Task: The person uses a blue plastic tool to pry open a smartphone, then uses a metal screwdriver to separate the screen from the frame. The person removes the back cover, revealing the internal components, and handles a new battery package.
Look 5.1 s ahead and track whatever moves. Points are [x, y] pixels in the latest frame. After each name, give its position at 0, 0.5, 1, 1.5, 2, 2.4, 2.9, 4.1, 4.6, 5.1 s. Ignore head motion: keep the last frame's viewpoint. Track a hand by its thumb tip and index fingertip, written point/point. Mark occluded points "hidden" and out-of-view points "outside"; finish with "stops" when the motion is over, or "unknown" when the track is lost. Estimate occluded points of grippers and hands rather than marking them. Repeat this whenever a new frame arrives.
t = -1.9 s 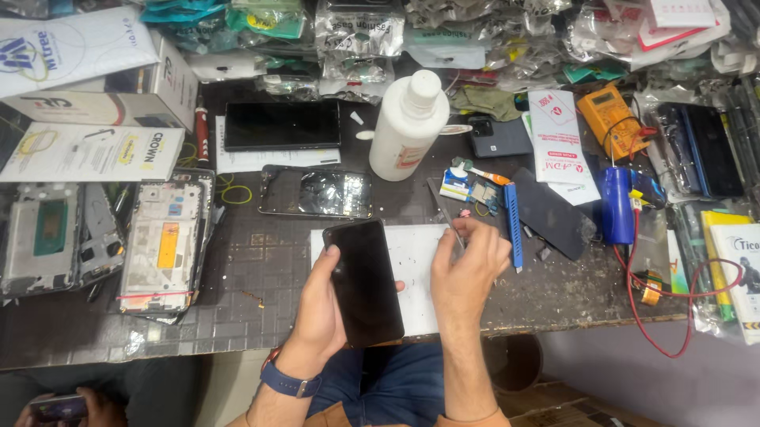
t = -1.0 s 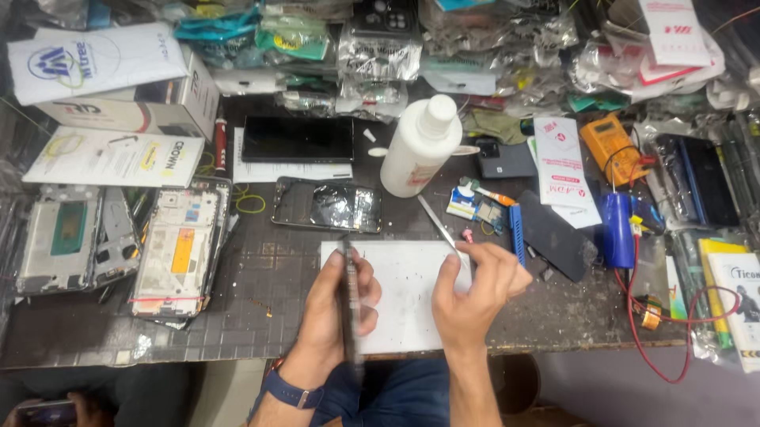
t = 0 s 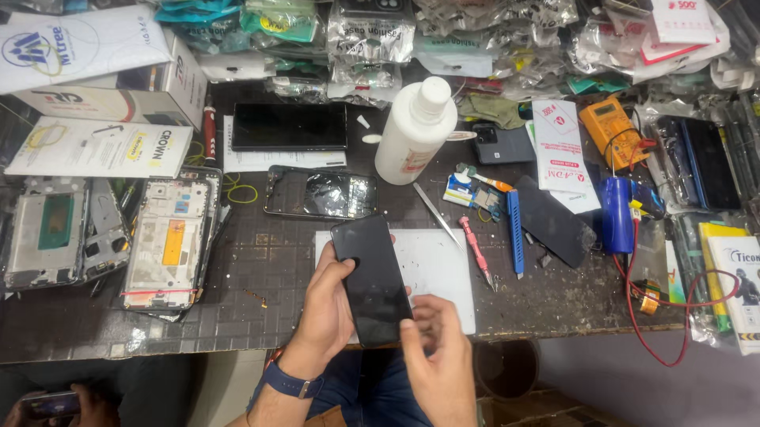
smartphone with open back and exposed battery: [372, 280] [374, 278] [374, 287] [370, 283] [369, 289] [386, 286] [388, 288] [359, 291] [368, 299] [370, 301]
left hand: [349, 261]/[368, 230] [350, 268]/[361, 231] [358, 273]/[366, 244] [351, 266]/[363, 235] [352, 265]/[371, 235] [362, 267]/[378, 239] [365, 268]/[381, 240] [323, 251]/[383, 236] [338, 255]/[397, 249] [341, 257]/[397, 259]
right hand: [406, 323]/[417, 299] [390, 313]/[406, 293] [412, 331]/[434, 299] [381, 325]/[411, 280] [372, 325]/[388, 295] [421, 305]/[400, 291] [421, 311]/[403, 290] [357, 352]/[366, 310] [392, 280]/[392, 269] [388, 282]/[395, 270]

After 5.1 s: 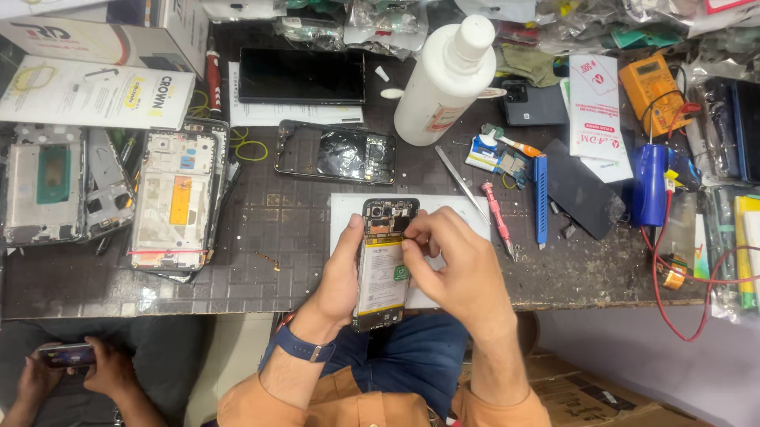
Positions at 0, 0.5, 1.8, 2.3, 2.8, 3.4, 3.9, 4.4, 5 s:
smartphone with open back and exposed battery: [385, 263] [385, 261] [371, 252] [372, 254] [371, 252] [369, 253] [367, 254] [369, 250] [387, 254]
left hand: [356, 217]/[414, 222] [353, 216]/[410, 224] [325, 205]/[403, 197] [326, 209]/[405, 200] [324, 211]/[400, 198] [318, 208]/[394, 196] [313, 213]/[381, 196] [318, 205]/[393, 191] [340, 203]/[405, 199]
right hand: [406, 245]/[414, 232] [409, 239]/[414, 231] [415, 301]/[422, 288] [409, 305]/[415, 292] [406, 303]/[413, 293] [416, 300]/[416, 290] [387, 327]/[410, 283] [387, 320]/[407, 284] [421, 303]/[428, 286]

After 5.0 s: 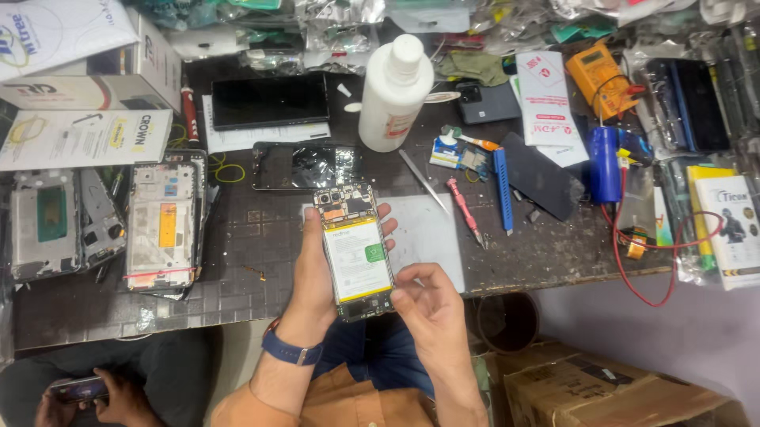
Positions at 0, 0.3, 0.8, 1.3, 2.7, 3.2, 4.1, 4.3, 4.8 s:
white packet with red ADM print: [545, 98] [545, 98] [545, 98] [545, 98] [598, 88] [602, 88] [640, 54] stops
green and white Ronyee package: [564, 152] [564, 152] [564, 152] [564, 152] [564, 152] [564, 152] [543, 102] [550, 85] [570, 69]
left hand: [307, 209]/[369, 200] [307, 209]/[361, 207] [331, 218]/[334, 209] [349, 229]/[324, 207] [383, 255]/[329, 208] [384, 262]/[345, 220] [381, 263]/[346, 229] [381, 263]/[346, 229] [385, 273]/[355, 235]
right hand: [393, 294]/[399, 277] [429, 272]/[427, 260] [412, 277]/[415, 259] [510, 193]/[515, 179] [584, 108]/[554, 115] [558, 134]/[594, 128] [534, 129]/[560, 114] [552, 112]/[571, 107] [575, 95]/[590, 92]

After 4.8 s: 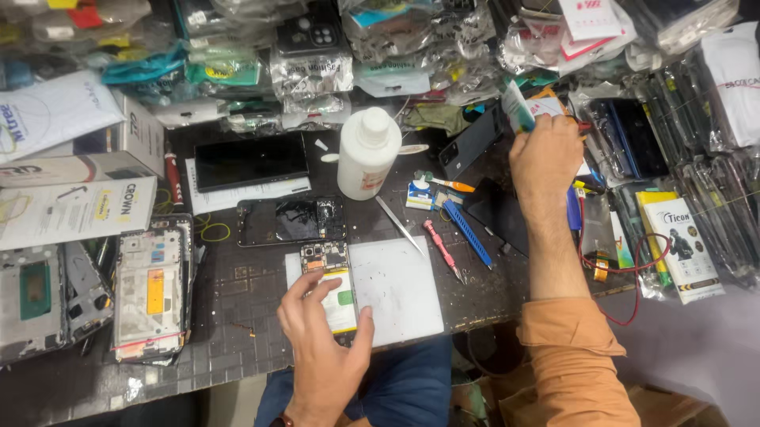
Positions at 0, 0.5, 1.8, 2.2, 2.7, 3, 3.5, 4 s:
green and white Ronyee package: [520, 110] [530, 111] [582, 130] [553, 167] [486, 283] [493, 292] [618, 293] [554, 195]
Ronyee replacement screen, black with green back: hidden hidden hidden hidden hidden hidden [420, 303] [405, 309]
blue-grey phone back cover with black camera block: [470, 142] [470, 142] [484, 145] [460, 161] stops
left hand: [366, 317]/[334, 284] [424, 300]/[411, 266] [483, 163]/[470, 144] [470, 191]/[479, 192] [409, 279]/[421, 266] [406, 295]/[419, 283] [377, 303]/[384, 291] [360, 313]/[368, 298]
right hand: [527, 132]/[540, 129] [546, 127]/[559, 124] [601, 136]/[590, 130] [539, 193]/[570, 159] [476, 303]/[515, 256] [463, 320]/[489, 248] [651, 318]/[633, 243] [600, 187]/[574, 168]

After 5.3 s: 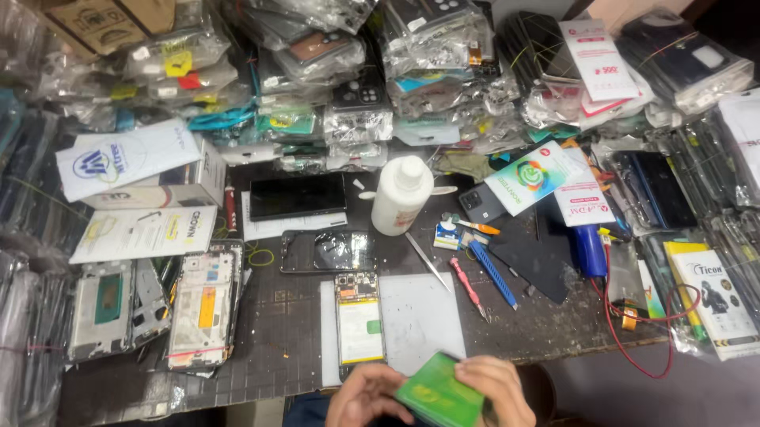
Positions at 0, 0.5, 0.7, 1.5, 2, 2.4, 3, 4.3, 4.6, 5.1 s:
Ronyee replacement screen, black with green back: [444, 393] [466, 349] [468, 345] [452, 356] [435, 332] [411, 319] stops
left hand: [370, 387]/[394, 372] [407, 391]/[408, 388] [415, 399]/[412, 394] [424, 410]/outside [371, 385]/[365, 378] [366, 384]/[365, 369] [363, 389]/[374, 369] stops
right hand: [457, 379]/[467, 362] [465, 379]/[462, 355] [467, 373]/[464, 352] [463, 373]/[447, 350] [440, 358]/[437, 333] [419, 345]/[421, 317] [415, 343]/[417, 317] [412, 345]/[420, 314] stops

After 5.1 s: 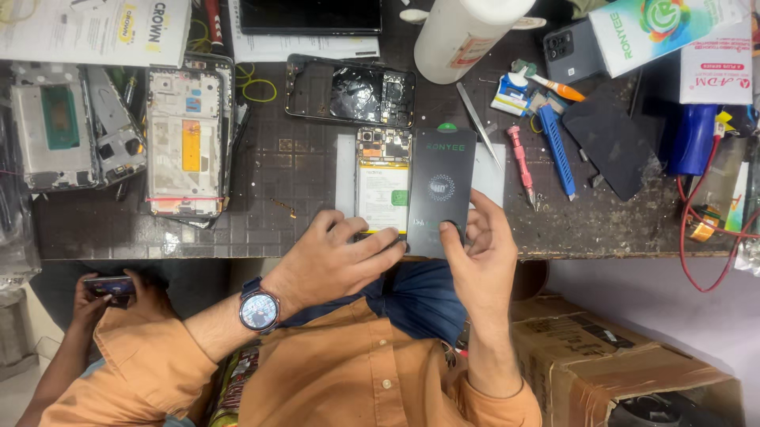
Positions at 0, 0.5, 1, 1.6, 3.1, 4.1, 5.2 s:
Ronyee replacement screen, black with green back: [442, 192] [441, 190] [440, 190] [440, 190] [436, 188] [439, 184] [478, 184]
left hand: [378, 265]/[401, 246] [382, 270]/[403, 244] [381, 269]/[401, 247] [379, 268]/[398, 241] [379, 261]/[397, 242] [376, 251]/[397, 237] [387, 261]/[387, 224]
right hand: [443, 226]/[466, 190] [443, 225]/[466, 190] [442, 224]/[466, 189] [443, 224]/[466, 189] [441, 221]/[462, 186] [444, 217]/[467, 182] [478, 222]/[504, 188]

